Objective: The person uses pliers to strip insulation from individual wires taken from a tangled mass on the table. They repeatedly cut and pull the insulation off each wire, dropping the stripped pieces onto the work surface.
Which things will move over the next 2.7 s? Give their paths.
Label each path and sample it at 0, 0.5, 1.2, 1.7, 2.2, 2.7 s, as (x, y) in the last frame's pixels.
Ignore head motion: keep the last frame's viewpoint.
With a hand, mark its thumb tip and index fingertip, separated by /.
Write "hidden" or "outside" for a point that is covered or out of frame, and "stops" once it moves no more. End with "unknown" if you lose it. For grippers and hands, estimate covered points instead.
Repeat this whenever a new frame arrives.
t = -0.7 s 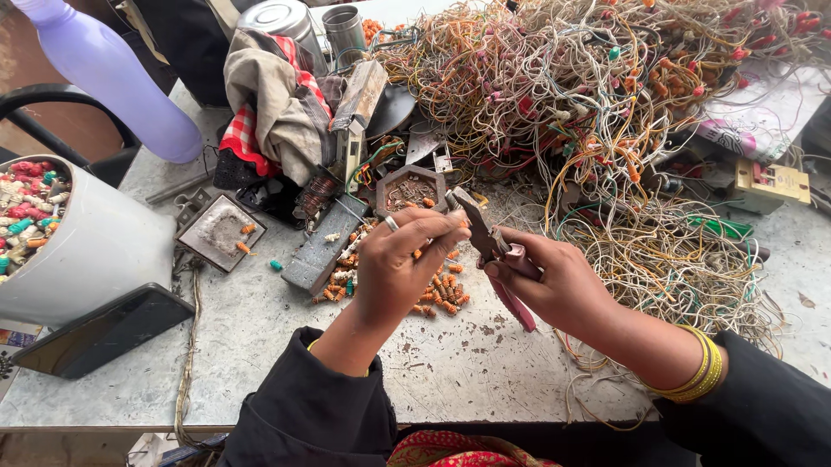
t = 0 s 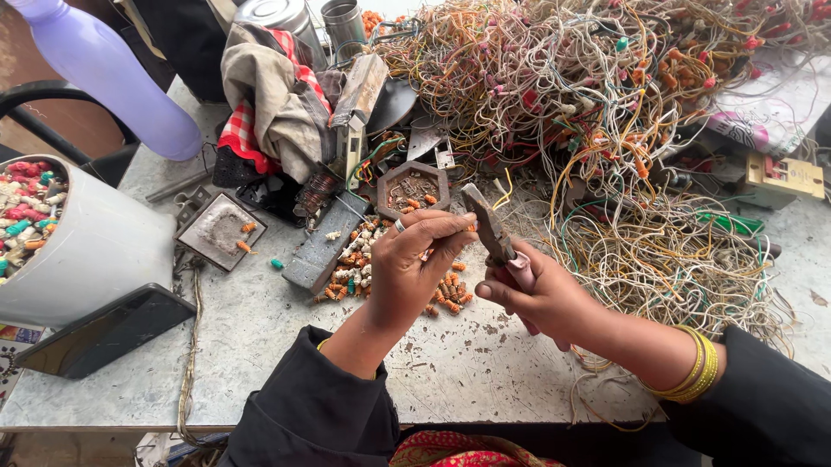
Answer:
red-handled pliers: (501, 250) (527, 249) (579, 239) (599, 254) (542, 236) (519, 251)
small orange bulb socket with wire stub: (469, 226) (454, 212) hidden hidden hidden hidden
white and yellow wire strand with orange sockets: hidden hidden hidden (685, 123) (614, 94) (561, 140)
left hand: (470, 237)/(466, 220) (450, 222)/(452, 209) (483, 203)/(490, 183) (663, 143)/(687, 131) (546, 116)/(549, 100) (501, 189)/(504, 176)
right hand: (485, 289)/(490, 269) (510, 260)/(479, 252) (575, 251)/(536, 216) (602, 280)/(544, 235) (547, 246)/(504, 228) (520, 269)/(494, 257)

